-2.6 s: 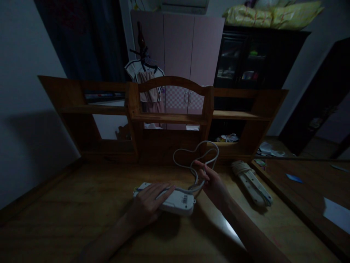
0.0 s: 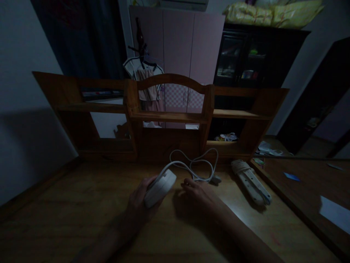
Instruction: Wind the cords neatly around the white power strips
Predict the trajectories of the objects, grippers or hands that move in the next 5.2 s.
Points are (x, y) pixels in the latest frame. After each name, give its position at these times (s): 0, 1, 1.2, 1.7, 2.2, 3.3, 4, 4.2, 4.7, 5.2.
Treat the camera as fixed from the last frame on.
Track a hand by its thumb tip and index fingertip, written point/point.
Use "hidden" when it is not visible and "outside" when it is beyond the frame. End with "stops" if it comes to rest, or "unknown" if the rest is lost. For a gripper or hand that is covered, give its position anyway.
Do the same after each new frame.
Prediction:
white power strip with blue sockets and cord: (159, 189) (148, 188) (149, 188) (149, 188) (151, 191) (156, 215) (146, 208) (140, 194) (148, 181) (140, 197)
left hand: (161, 194)/(157, 178) (153, 178)/(155, 185) (154, 178)/(156, 185) (155, 178)/(157, 185) (157, 178)/(161, 181) (158, 218)/(172, 210) (149, 206)/(160, 208) (145, 186)/(153, 190) (157, 188)/(151, 170) (157, 185)/(150, 166)
right hand: (188, 192)/(181, 189) (203, 167)/(203, 161) (198, 173)/(200, 161) (197, 174)/(194, 168) (176, 204)/(171, 195) (183, 197)/(183, 173) (173, 158)/(175, 157) (165, 148)/(171, 146) (144, 138)/(153, 136) (162, 143)/(178, 143)

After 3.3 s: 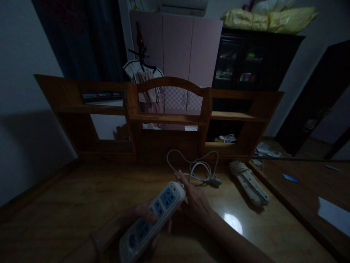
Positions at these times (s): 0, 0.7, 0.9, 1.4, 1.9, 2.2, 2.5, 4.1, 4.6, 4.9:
white power strip with blue sockets and cord: (154, 216) (145, 209) (139, 195) (147, 182) (139, 197) (143, 246) outside (175, 158) (184, 157) (160, 144)
left hand: (157, 219)/(170, 211) (148, 206)/(158, 209) (144, 187)/(151, 191) (156, 189)/(150, 171) (156, 185)/(149, 168) (154, 213)/(160, 192) (162, 251)/(162, 208) (185, 160)/(182, 152) (193, 166)/(190, 152) (170, 136)/(164, 131)
right hand: (182, 198)/(182, 174) (172, 159)/(174, 159) (163, 149)/(169, 148) (143, 140)/(152, 138) (160, 144)/(176, 145) (175, 156)/(182, 155) (181, 162)/(185, 161) (187, 155)/(188, 159) (193, 144)/(192, 149) (181, 140)/(178, 148)

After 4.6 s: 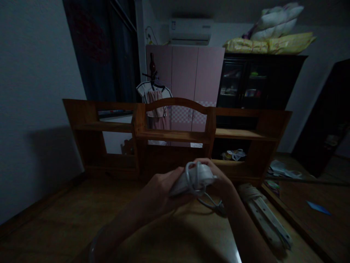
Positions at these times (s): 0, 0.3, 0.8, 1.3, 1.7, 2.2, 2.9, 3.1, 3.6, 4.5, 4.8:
white power strip with blue sockets and cord: (185, 183) (161, 166) (164, 178) (178, 216) (192, 233) (161, 168) (164, 173) (166, 177) (183, 197) (194, 188) (179, 184)
left hand: (194, 197)/(192, 178) (171, 159)/(167, 152) (176, 163)/(174, 160) (199, 217)/(201, 198) outside/(214, 219) (169, 164)/(173, 155) (176, 162)/(174, 157) (181, 166)/(177, 158) (199, 206)/(198, 186) (198, 202)/(200, 165) (191, 176)/(189, 165)
right hand: (195, 168)/(195, 172) (183, 164)/(180, 171) (190, 170)/(189, 171) (201, 194)/(201, 189) (205, 198)/(195, 187) (187, 169)/(181, 169) (197, 166)/(199, 174) (195, 176)/(195, 179) (197, 189)/(201, 189) (206, 168)/(203, 171) (201, 165)/(201, 177)

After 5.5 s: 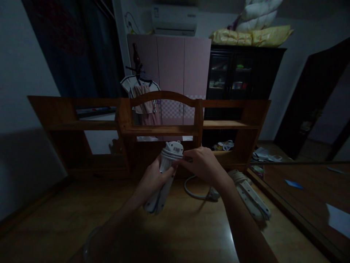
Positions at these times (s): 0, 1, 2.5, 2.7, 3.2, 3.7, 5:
white power strip with blue sockets and cord: (164, 176) (157, 168) (173, 191) (176, 190) (183, 189) (160, 166) (160, 167)
left hand: (176, 164)/(173, 156) (167, 159)/(161, 150) (175, 193)/(185, 187) (180, 189)/(189, 187) (181, 186)/(195, 177) (170, 158)/(168, 152) (172, 160)/(170, 157)
right hand: (176, 161)/(185, 165) (184, 158)/(185, 159) (196, 191)/(194, 180) (201, 189)/(196, 176) (196, 174)/(196, 173) (190, 148)/(195, 153) (180, 156)/(188, 158)

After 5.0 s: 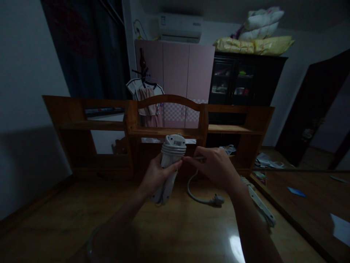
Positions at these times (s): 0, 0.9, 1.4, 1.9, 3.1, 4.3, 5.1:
white power strip with blue sockets and cord: (169, 168) (177, 181) (188, 195) (190, 190) (177, 159) (179, 165) (169, 157)
left hand: (180, 162)/(177, 158) (181, 189)/(180, 180) (190, 202)/(191, 191) (193, 189)/(197, 182) (182, 168)/(173, 146) (189, 170)/(180, 152) (180, 161)/(170, 146)
right hand: (188, 158)/(196, 161) (188, 179)/(189, 179) (204, 188)/(198, 179) (204, 187)/(196, 175) (190, 154)/(194, 167) (190, 155)/(196, 162) (189, 155)/(190, 158)

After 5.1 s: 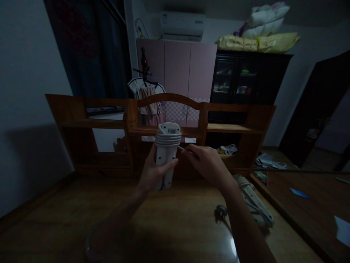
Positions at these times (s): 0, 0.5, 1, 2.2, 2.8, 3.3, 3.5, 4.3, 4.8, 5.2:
white power strip with blue sockets and cord: (166, 156) (154, 150) (168, 169) (159, 156) (182, 198) (182, 163) (171, 162) (166, 160) (169, 160) (170, 161)
left hand: (177, 159)/(168, 144) (162, 151)/(152, 134) (177, 172)/(175, 157) (169, 159)/(162, 140) (177, 211)/(189, 198) (188, 180)/(179, 157) (180, 163)/(174, 151) (175, 159)/(172, 153) (178, 162)/(175, 155) (180, 164)/(176, 156)
right hand: (185, 153)/(187, 157) (189, 153)/(194, 157) (197, 146)/(200, 149) (189, 159)/(188, 159) (187, 178)/(188, 178) (187, 156)/(186, 161) (184, 156)/(180, 160) (178, 156)/(182, 159) (181, 156)/(181, 159) (182, 153)/(184, 161)

